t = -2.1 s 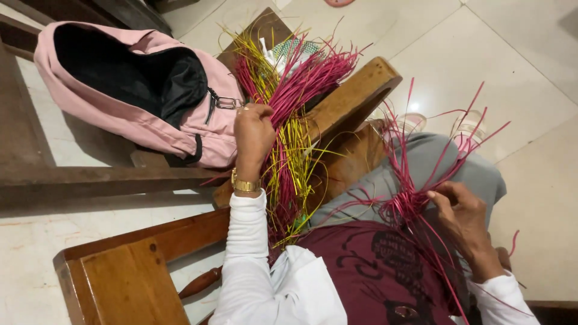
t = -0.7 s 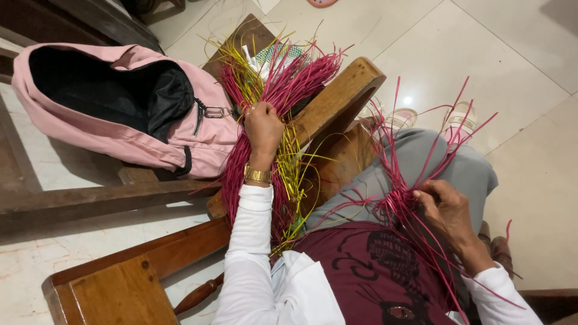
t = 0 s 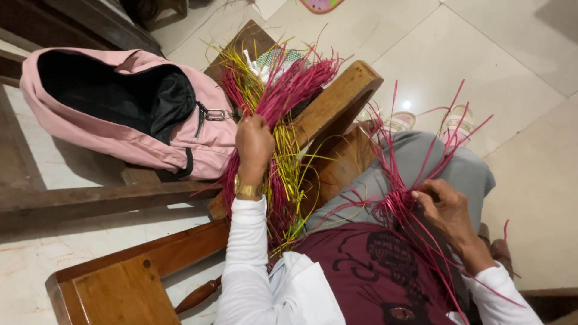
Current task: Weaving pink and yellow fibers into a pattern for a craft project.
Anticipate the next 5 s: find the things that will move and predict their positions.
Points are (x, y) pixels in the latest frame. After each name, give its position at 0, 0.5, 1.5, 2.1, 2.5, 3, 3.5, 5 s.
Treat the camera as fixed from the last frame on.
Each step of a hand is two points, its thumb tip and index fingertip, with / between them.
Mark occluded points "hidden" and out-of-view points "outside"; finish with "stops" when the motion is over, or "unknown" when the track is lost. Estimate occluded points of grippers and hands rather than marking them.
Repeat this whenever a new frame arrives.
pink woven fiber piece: (398, 203) (386, 193) stops
tied bundle of pink fibers: (257, 128) (247, 128) (243, 133) (241, 131) (247, 128) (246, 124) (242, 123) (236, 123)
left hand: (266, 127)/(269, 128) (301, 164)/(303, 160) (243, 145)/(239, 140) (248, 142)/(244, 133) (253, 144)/(246, 133) (253, 141)/(247, 133) (249, 135)/(240, 126) (245, 141)/(240, 137)
right hand: (416, 194)/(418, 192) (303, 163)/(296, 146) (294, 94)/(290, 99) (265, 136)/(264, 135) (277, 123)/(275, 125) (273, 137)/(266, 130) (276, 136)/(279, 127) (260, 125)/(260, 125)

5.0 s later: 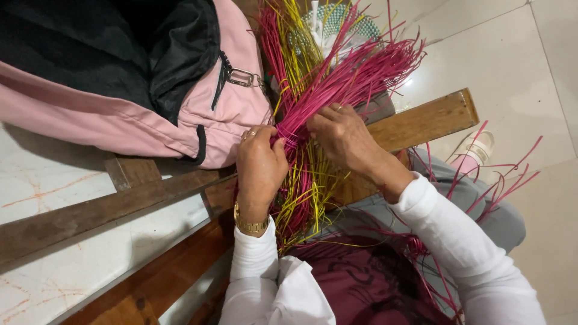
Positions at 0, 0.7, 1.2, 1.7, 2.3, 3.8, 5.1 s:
tied bundle of pink fibers: (289, 132) (289, 132) (293, 127) (298, 131) (297, 131) (454, 196) (454, 196)
left hand: (283, 143)/(278, 136) (280, 141)/(279, 133) (291, 138)/(293, 122) (297, 144)/(302, 134) (299, 148)/(304, 136) outside outside
right hand: (311, 130)/(310, 130) (306, 123)/(306, 128) (306, 145)/(295, 145) (347, 112)/(344, 110) (326, 106)/(323, 107) outside outside

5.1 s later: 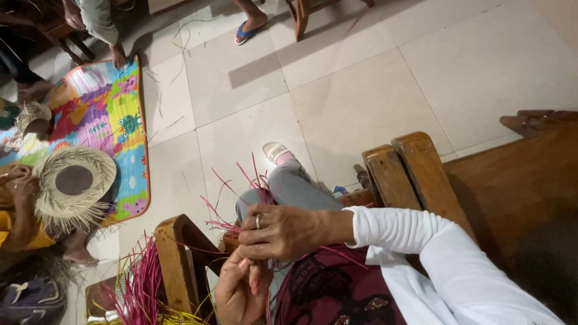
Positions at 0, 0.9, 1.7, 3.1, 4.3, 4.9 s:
single pink fiber strand: (253, 253) (251, 204) (257, 214) (242, 232) (237, 221) (237, 208)
left hand: (245, 261)/(256, 264) (196, 314)/(193, 299) (249, 265)/(252, 260) (237, 270)/(243, 263) (150, 322)/outside (245, 209)/(242, 205)
right hand: (247, 250)/(244, 249) (325, 101)/(321, 100) (239, 244)/(249, 245) (251, 190)/(248, 196) (307, 117)/(304, 117) (243, 203)/(245, 205)

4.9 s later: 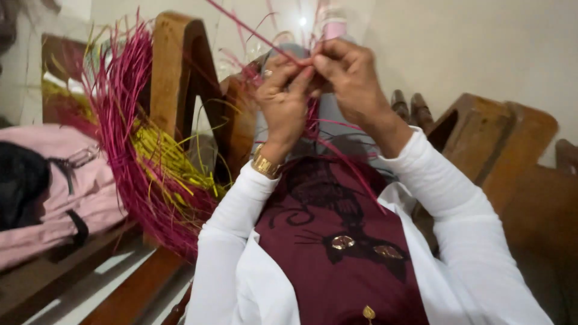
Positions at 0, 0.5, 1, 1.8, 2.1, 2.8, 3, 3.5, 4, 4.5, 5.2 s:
pink woven fiber piece: (310, 113) (310, 113) (310, 113) (298, 119) (293, 121) (293, 121) (293, 123) (296, 114) (297, 120) (292, 124) (289, 125)
single pink fiber strand: (300, 62) (264, 73) (296, 82) (293, 124) hidden hidden hidden hidden hidden hidden hidden
left hand: (309, 69)/(309, 63) (173, 87)/(186, 91) (251, 99)/(253, 117) (288, 119)/(285, 123) (286, 117)/(286, 122) (290, 123)/(294, 121) (290, 122)/(296, 123) (288, 116)/(289, 116) (288, 118)/(292, 118) (283, 117)/(289, 121) (284, 126)/(290, 127)
right hand: (312, 60)/(312, 65) (324, 65)/(319, 67) unknown

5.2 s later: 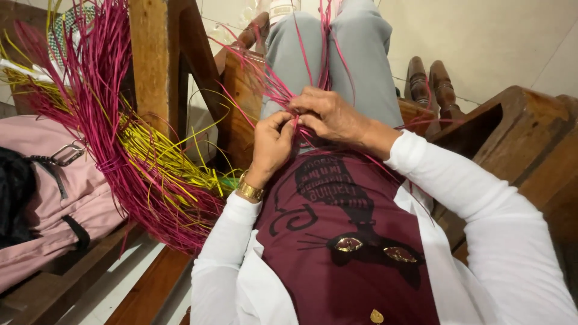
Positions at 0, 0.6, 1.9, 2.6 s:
pink woven fiber piece: (299, 121) (301, 121) (307, 109) (310, 111)
right hand: (298, 117)/(290, 111) (295, 111)/(292, 111) (302, 125)/(312, 129) (312, 96)/(313, 96)

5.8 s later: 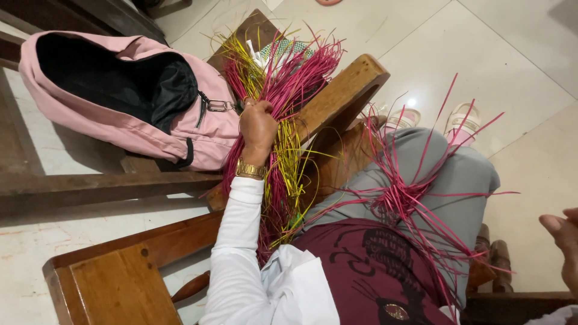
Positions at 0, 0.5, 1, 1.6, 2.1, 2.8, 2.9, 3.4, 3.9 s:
single pink fiber strand: hidden hidden hidden (444, 214) (502, 144) outside (543, 187) (487, 176) (425, 187)
left hand: (266, 117)/(273, 109) (273, 110)/(272, 109) (269, 101)/(273, 104) (439, 209)/(445, 207) (366, 119)/(375, 118) (422, 194)/(425, 197) (420, 193)/(427, 196) (376, 208)/(385, 209) (402, 195)/(410, 197)

